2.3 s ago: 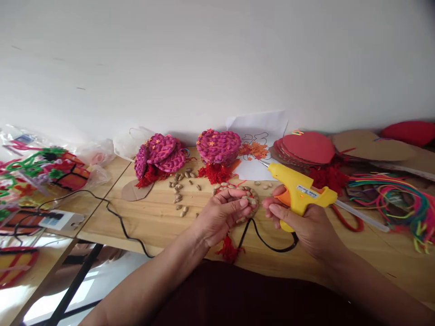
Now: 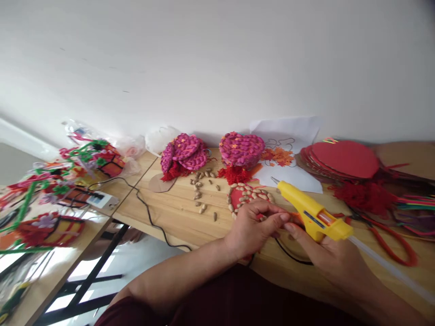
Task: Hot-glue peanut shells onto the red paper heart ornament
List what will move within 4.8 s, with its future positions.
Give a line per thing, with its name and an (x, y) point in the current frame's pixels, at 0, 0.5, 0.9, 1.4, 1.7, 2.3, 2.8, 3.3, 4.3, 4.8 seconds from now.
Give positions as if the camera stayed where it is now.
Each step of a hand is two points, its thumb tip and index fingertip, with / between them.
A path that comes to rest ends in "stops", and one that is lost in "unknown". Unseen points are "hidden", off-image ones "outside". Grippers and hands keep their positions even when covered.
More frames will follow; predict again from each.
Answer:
yellow hot glue gun: (313, 215) (301, 222) (301, 230) (300, 232) (307, 208) (325, 198) (330, 193) (344, 187) (337, 188) (331, 191)
peanut shell: (286, 223) hidden hidden hidden (281, 217) (298, 214) (300, 210) (309, 204) (304, 205) (301, 208)
left hand: (292, 215)/(291, 217) (294, 228)/(283, 217) (295, 227)/(287, 217) (294, 230)/(284, 221) (288, 213)/(280, 211) (302, 217)/(295, 212) (306, 208)/(295, 204) (310, 206)/(300, 201) (292, 204)/(305, 201) (284, 206)/(289, 204)
right hand: (284, 226)/(283, 212) (285, 225)/(285, 214) (289, 227)/(279, 205) (289, 228)/(278, 208) (285, 218)/(280, 212) (297, 216)/(300, 197) (302, 207)/(305, 193) (312, 200)/(318, 189) (308, 202)/(313, 192) (302, 205)/(307, 195)

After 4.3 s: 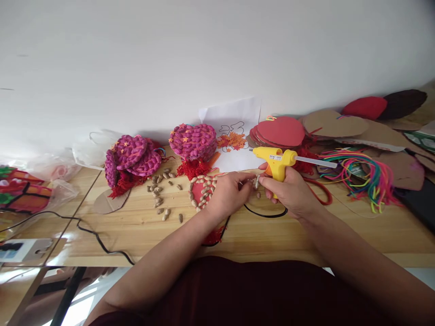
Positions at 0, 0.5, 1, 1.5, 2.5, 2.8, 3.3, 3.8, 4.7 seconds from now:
yellow hot glue gun: (277, 160) (272, 164) (254, 179) (251, 182) (258, 176) (257, 176) (257, 176) (247, 185) (247, 185)
peanut shell: (257, 182) (254, 185) (240, 208) (234, 209) hidden hidden hidden hidden hidden
left hand: (248, 184)/(258, 177) (241, 187)/(245, 185) (239, 218)/(234, 212) (240, 212)/(235, 205) (220, 189)/(224, 187) (223, 187)/(226, 186) (201, 195)/(204, 180) (224, 211)/(229, 205) (215, 207)/(221, 201)
right hand: (258, 179)/(261, 168) (254, 182)/(257, 172) (239, 203)/(240, 192) (235, 204)/(238, 195) (239, 194)/(244, 187) (238, 194)/(243, 188) (239, 195)/(243, 188) (233, 205)/(236, 205) (230, 205)/(235, 207)

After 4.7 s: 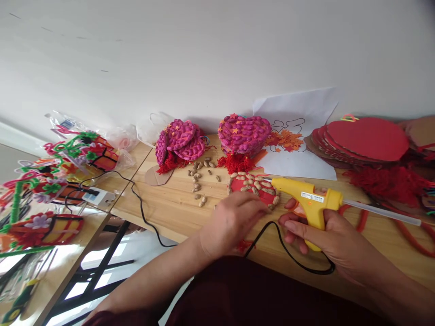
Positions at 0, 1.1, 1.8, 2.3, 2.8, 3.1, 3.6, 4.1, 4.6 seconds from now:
yellow hot glue gun: (311, 198) (317, 197) (320, 196) (322, 196) (327, 195) (328, 196) (330, 197) (327, 197) (324, 202)
pink braided yarn heart with stars: (181, 135) (181, 135) (181, 135) (181, 135) (181, 136) (185, 148) (184, 156) stops
peanut shell: hidden hidden hidden hidden (216, 166) (228, 182) (248, 200) (243, 195) (289, 223)
left hand: (262, 212)/(269, 207) (233, 178)/(237, 175) (190, 175)/(193, 174) (213, 166)/(217, 163) (214, 168)/(214, 166) (227, 186)/(226, 178) (251, 207)/(247, 197) (245, 195)/(246, 190) (304, 236)/(298, 219)

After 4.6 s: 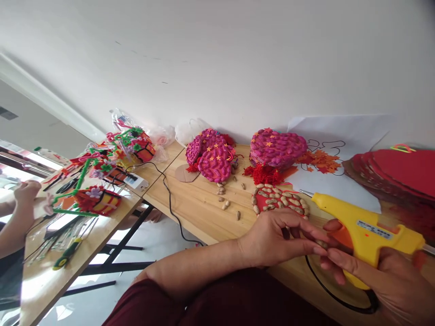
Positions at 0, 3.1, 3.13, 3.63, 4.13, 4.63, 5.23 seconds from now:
yellow hot glue gun: (367, 232) hidden hidden hidden hidden (368, 229) (389, 233)
peanut shell: (322, 245) hidden hidden hidden hidden (326, 240) (328, 234)
left hand: (343, 260)/(334, 243) (221, 174)/(230, 169) (221, 174)/(230, 170) (217, 177)/(224, 172) (259, 203)/(265, 198) (337, 252)/(328, 237) (324, 232)/(319, 230)

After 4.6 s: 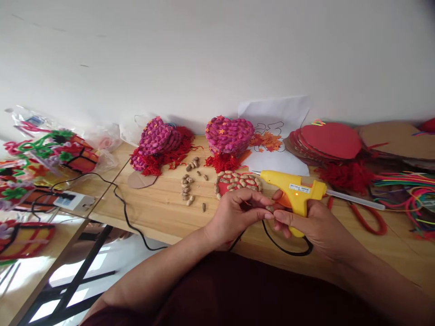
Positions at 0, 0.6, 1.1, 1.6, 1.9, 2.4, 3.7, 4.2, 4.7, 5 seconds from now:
yellow hot glue gun: (296, 191) (308, 190) (311, 193) (309, 191) (308, 190) (311, 191) (310, 186) (313, 183) (323, 178) (324, 176)
peanut shell: (270, 209) (271, 204) (274, 208) (274, 206) (274, 205) (274, 203) (284, 200) (285, 198) (294, 190) (294, 189)
left hand: (277, 217)/(272, 206) (268, 202)/(266, 201) (283, 210)/(276, 211) (287, 214)/(276, 200) (286, 214)/(278, 195) (285, 211)/(273, 202) (290, 210)/(286, 197) (292, 204)/(285, 193) (297, 194)/(287, 186) (294, 196)/(289, 184)
right hand: (272, 209)/(273, 207) (276, 209)/(281, 195) (278, 205)/(279, 195) unknown

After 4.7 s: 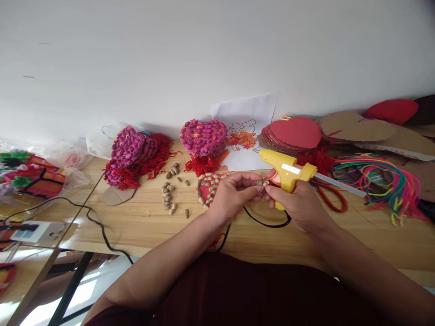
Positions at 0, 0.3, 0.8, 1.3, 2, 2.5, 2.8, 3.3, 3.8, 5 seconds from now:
yellow hot glue gun: (288, 169) (289, 167) (282, 169) (282, 171) (285, 169) (286, 168) (282, 169) (287, 167) (275, 176) (272, 179)
left hand: (267, 188)/(260, 180) (267, 189)/(263, 179) (264, 189)/(270, 181) (250, 190)/(251, 179) (264, 202)/(268, 200) (266, 195)/(267, 187) (267, 194)/(265, 184) (255, 183)/(254, 178) (199, 190)/(203, 186) (201, 190)/(209, 189)
right hand: (263, 186)/(267, 180) (267, 184)/(270, 176) (269, 186)/(268, 185) (265, 186)/(266, 180) (266, 184)/(268, 182) (263, 184)/(268, 179) (261, 188)/(260, 181) (265, 184)/(270, 176) (254, 189)/(257, 190) (252, 192)/(254, 195)

